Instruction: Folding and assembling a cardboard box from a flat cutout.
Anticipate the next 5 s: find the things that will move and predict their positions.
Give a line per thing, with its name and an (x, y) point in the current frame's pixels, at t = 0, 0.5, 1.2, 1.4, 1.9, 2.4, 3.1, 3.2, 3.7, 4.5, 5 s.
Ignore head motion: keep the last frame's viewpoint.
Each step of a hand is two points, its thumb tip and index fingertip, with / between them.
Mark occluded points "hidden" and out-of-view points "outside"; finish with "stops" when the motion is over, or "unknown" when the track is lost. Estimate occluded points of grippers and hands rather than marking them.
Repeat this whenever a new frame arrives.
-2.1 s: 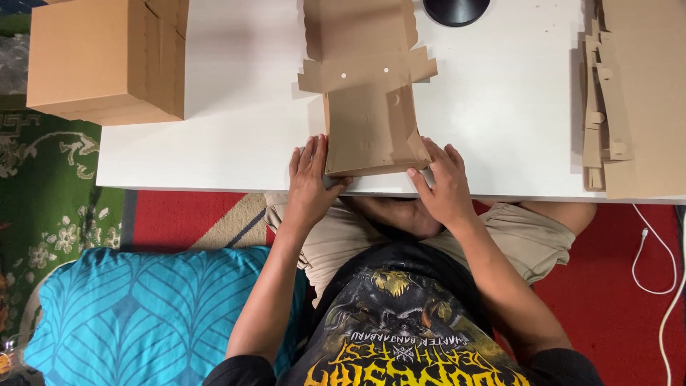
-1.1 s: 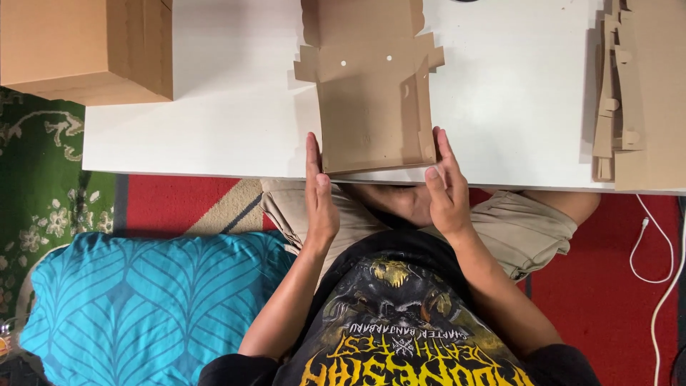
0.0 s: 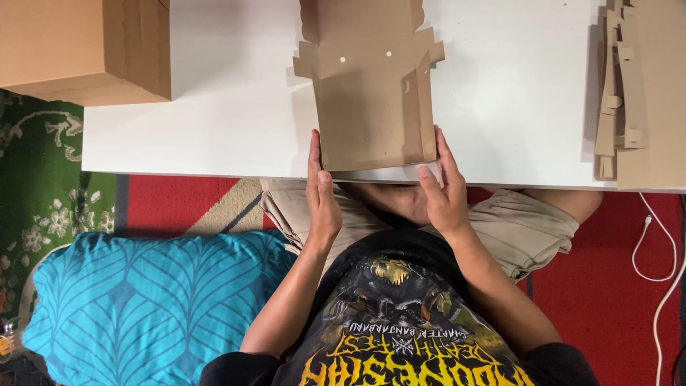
brown cardboard box with scalloped lid: (369, 80) (372, 76) (367, 75) (365, 76) (367, 74) (366, 71) (363, 63) (364, 63) (362, 65) (362, 62) (365, 56)
left hand: (323, 168)/(315, 132) (286, 133)/(298, 104) (307, 50)/(292, 37) (322, 53)/(297, 33) (324, 65)/(302, 24) (326, 54)/(333, 50) (319, 60)/(318, 33) (319, 62)/(319, 40) (306, 31)/(315, 28) (309, 48)/(318, 45) (326, 55)/(327, 55)
right hand: (419, 167)/(437, 129) (453, 133)/(453, 104) (448, 45)/(451, 34) (439, 48)/(446, 30) (409, 57)/(425, 26) (395, 66)/(404, 36) (398, 56)/(402, 34) (395, 57)/(401, 35) (411, 44)/(412, 24) (418, 35)/(409, 31) (412, 39)/(402, 46)

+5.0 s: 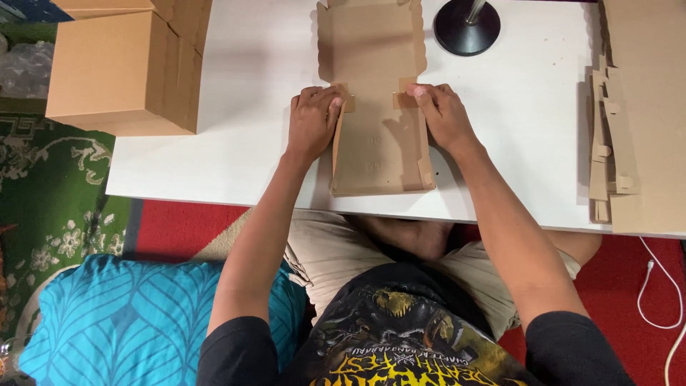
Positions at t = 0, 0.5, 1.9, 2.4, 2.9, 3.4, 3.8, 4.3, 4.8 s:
brown cardboard box with scalloped lid: (375, 101) (376, 102) (375, 109) (375, 109) (375, 109) (376, 112) stops
left hand: (340, 99)/(341, 98) (330, 94)/(346, 100) (323, 92)/(338, 88) (329, 103)/(334, 100) (328, 103)/(335, 98) (337, 120)/(332, 99) (332, 111)/(330, 96) (319, 124)/(332, 109) (326, 123)/(338, 111)
right hand: (418, 89)/(409, 93) (414, 90)/(411, 94) (416, 88)/(412, 85) (416, 97)/(408, 101) (424, 96)/(414, 96) (435, 140)/(428, 123) (431, 149)/(428, 128) (434, 149)/(430, 129) (424, 150)/(423, 130)

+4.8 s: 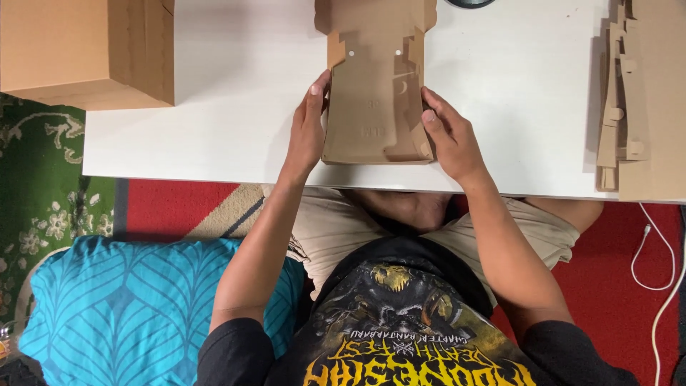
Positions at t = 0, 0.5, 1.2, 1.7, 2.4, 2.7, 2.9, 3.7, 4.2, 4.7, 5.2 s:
brown cardboard box with scalloped lid: (376, 75) (378, 73) (378, 75) (377, 78) (381, 95) (383, 101) (384, 102) (384, 108) (387, 105) stops
left hand: (316, 88)/(330, 74) (347, 44)/(326, 30) (323, 47)/(322, 17) (326, 35)/(315, 55) (325, 76)/(331, 73) (333, 67)/(327, 95) (333, 68)/(331, 94) (332, 81)/(333, 93) (334, 74)/(336, 77) (335, 73)/(324, 68) (334, 69)/(326, 62)
right hand: (425, 115)/(423, 93) (416, 47)/(433, 29) (436, 43)/(432, 20) (435, 45)/(438, 48) (438, 66)/(438, 74) (434, 82)/(448, 74) (434, 83)/(440, 87) (437, 90)/(438, 90) (443, 89)/(438, 88) (438, 101)/(440, 88) (444, 93)/(441, 86)

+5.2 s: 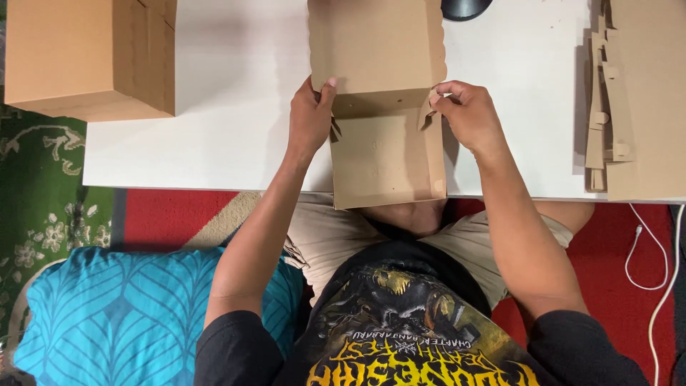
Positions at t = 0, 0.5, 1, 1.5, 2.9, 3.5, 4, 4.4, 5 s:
left hand: (329, 81)/(322, 74) (327, 93)/(333, 77) (332, 90)/(335, 75) (333, 91)/(337, 75) (333, 81)/(335, 59) (359, 84)/(353, 48) (412, 113)/(422, 109) (438, 90)/(425, 106) (423, 104)/(422, 112)

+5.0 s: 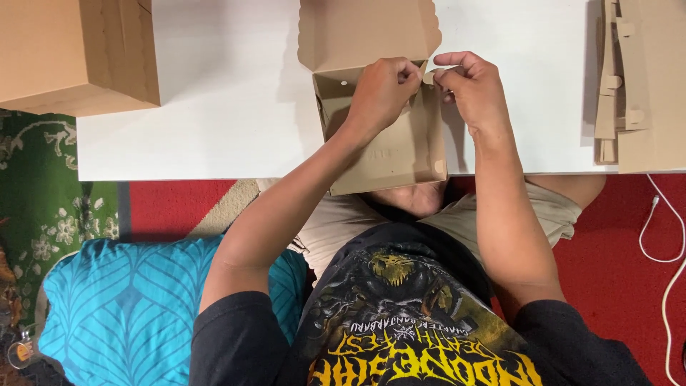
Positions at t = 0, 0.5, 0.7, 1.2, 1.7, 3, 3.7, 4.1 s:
left hand: (416, 80)/(417, 89) (417, 85)/(419, 87) (417, 83)/(419, 86) (418, 86)/(422, 85) (416, 90)/(428, 81) (425, 83)/(425, 99) (420, 90)/(421, 94) (424, 84)/(433, 81)
right hand: (440, 76)/(435, 63) (441, 76)/(435, 62) (439, 78)/(433, 62) (440, 78)/(434, 62) (440, 80)/(436, 60) (435, 76)/(434, 78) (444, 72)/(438, 74) (440, 85)/(435, 84)

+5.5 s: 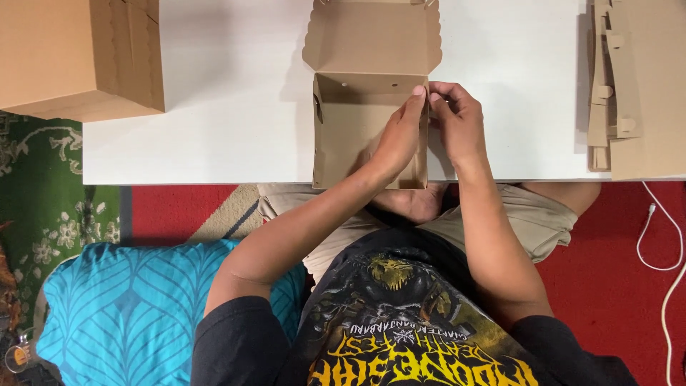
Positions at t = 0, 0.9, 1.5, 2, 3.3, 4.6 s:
brown cardboard box with scalloped lid: (371, 96) (377, 86) (381, 87) (380, 88) (373, 88) (372, 86)
left hand: (421, 85)/(421, 94) (314, 78)/(294, 42) (329, 92)/(323, 60) (310, 96)/(310, 69) (311, 89)/(303, 69) (313, 91)/(302, 69)
right hand: (435, 98)/(427, 89) (344, 88)/(332, 90) (331, 75)/(340, 93) (337, 87)/(337, 94) (330, 90)/(329, 96) (327, 90)/(326, 94)

